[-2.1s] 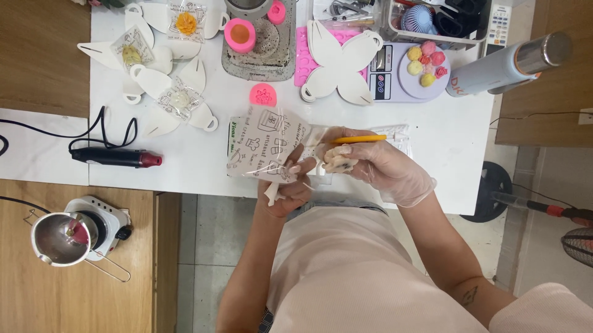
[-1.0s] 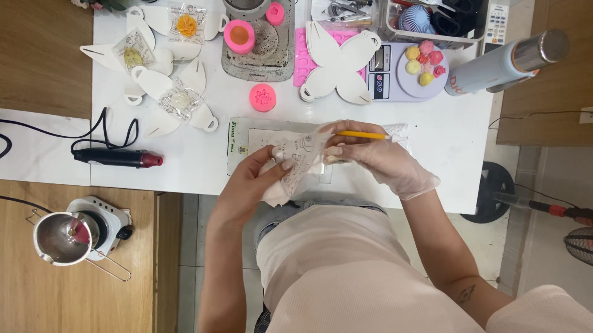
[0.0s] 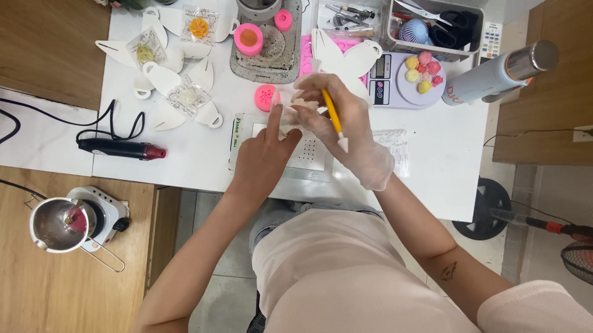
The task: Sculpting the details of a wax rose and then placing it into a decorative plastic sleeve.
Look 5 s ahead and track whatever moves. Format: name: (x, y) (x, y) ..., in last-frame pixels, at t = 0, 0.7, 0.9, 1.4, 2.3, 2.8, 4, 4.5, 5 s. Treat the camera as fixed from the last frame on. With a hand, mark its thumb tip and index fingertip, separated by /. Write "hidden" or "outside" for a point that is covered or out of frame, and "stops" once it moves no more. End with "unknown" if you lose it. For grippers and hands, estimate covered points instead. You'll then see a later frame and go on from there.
yellow sculpting tool: (332, 111) (307, 121) (310, 122) (321, 127) (346, 116) (335, 149) (326, 150) (348, 175) (350, 167)
cream wax rose: (304, 105) (289, 120) (293, 119) (298, 130) (317, 113) (316, 135) (308, 133) (309, 127) (302, 118)
printed plastic sleeve: (288, 116) (293, 145) (290, 142) (288, 174) (287, 125) (293, 135) (300, 120) (301, 117) (296, 107)
crumpled white tissue: hidden hidden hidden hidden (209, 115) (269, 146) hidden hidden hidden
left hand: (280, 145)/(289, 133) (277, 148)/(291, 135) (275, 150)/(290, 136) (292, 150)/(298, 133) (213, 104)/(213, 88) (246, 132)/(274, 131) (270, 108)/(282, 81) (264, 105)/(267, 73) (273, 116)/(296, 96)
right hand: (295, 111)/(303, 86) (295, 124)/(284, 102) (295, 127)/(288, 108) (309, 141)/(298, 140) (315, 131)/(311, 110) (320, 158)/(307, 138) (322, 162)/(309, 151) (321, 170)/(339, 168) (322, 165)/(336, 152)

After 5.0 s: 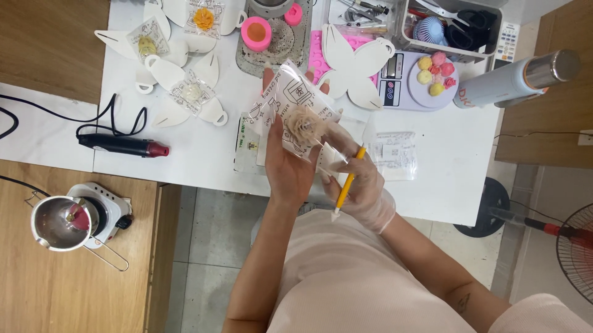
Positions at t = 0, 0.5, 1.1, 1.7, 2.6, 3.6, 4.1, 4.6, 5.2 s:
yellow sculpting tool: (350, 179) (359, 170) (353, 162) (388, 153) (396, 148) (391, 151) (399, 165) (417, 167) (347, 188)
cream wax rose: (301, 125) (309, 119) (300, 115) (308, 139) (324, 153) (317, 143) (326, 139) (331, 166) hidden
printed plastic sleeve: (295, 113) (298, 107) (289, 107) (310, 140) (315, 148) (317, 133) (328, 133) (336, 158) (310, 173)
crumpled white tissue: hidden hidden hidden (318, 173) (263, 162) (267, 133) (276, 130) (281, 137) (281, 174)
left hand: (271, 122)/(295, 100) (275, 122)/(304, 102) (270, 125)/(296, 102) (286, 129)/(324, 121) (296, 172)/(287, 150) (303, 136)/(289, 119) (304, 120)/(297, 111) (315, 149)/(317, 141) (311, 167)/(316, 152)
right hand: (321, 174)/(336, 163) (326, 161)/(352, 153) (323, 157)/(345, 145) (360, 155)/(378, 148) (359, 144)/(384, 143) (350, 140)/(378, 140) (362, 145)/(386, 150) (388, 144)/(404, 152) (317, 171)/(334, 176)

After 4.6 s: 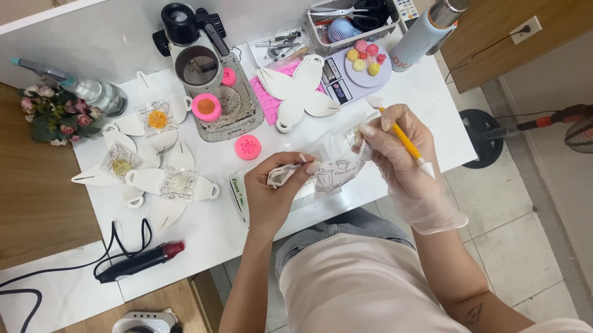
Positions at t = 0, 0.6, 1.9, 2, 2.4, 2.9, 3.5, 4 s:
yellow sculpting tool: (401, 135) (362, 180) (432, 236) (431, 240) (424, 255) (403, 243) (302, 263) (263, 253)
cream wax rose: (335, 173) hidden hidden hidden hidden hidden outside (313, 323)
printed plastic sleeve: (335, 165) (325, 187) (411, 263) (407, 265) (406, 271) (396, 273) outside (312, 322)
crumpled white tissue: (281, 175) (301, 203) (404, 287) (402, 288) (412, 282) (411, 290) outside (337, 330)
thin clear peel-off strip: hidden hidden hidden hidden hidden hidden (315, 288) (275, 264)
left hand: (314, 168)/(311, 161) (321, 183)/(318, 169) (406, 288)/(395, 262) (405, 288)/(391, 264) (409, 281)/(396, 268) (409, 286)/(390, 277) outside (326, 328)/outside
right hand: (369, 130)/(385, 130) (329, 182)/(347, 177) (413, 254)/(426, 248) (415, 258)/(427, 253) (411, 264)/(420, 269) (393, 263)/(402, 252) (292, 277)/(291, 269) (262, 260)/(260, 257)

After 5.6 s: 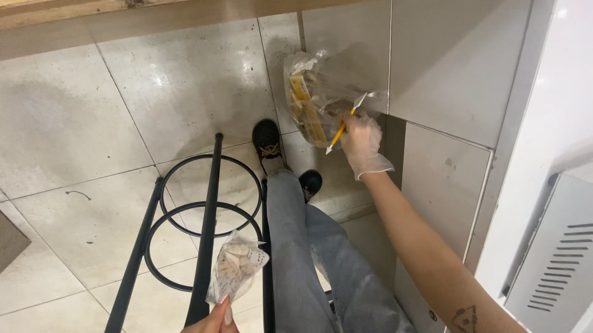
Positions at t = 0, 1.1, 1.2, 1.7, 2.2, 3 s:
yellow sculpting tool: (344, 125) (354, 183) (360, 207) outside outside hidden
cream wax rose: hidden (251, 223) (255, 225) (285, 270) hidden hidden
printed plastic sleeve: hidden (250, 226) (252, 227) (284, 272) hidden hidden
crumpled white tissue: hidden (231, 287) (234, 284) (263, 322) hidden hidden
right hand: (345, 131)/(345, 118) (344, 181)/(353, 177) (352, 200)/(361, 194) outside outside unknown

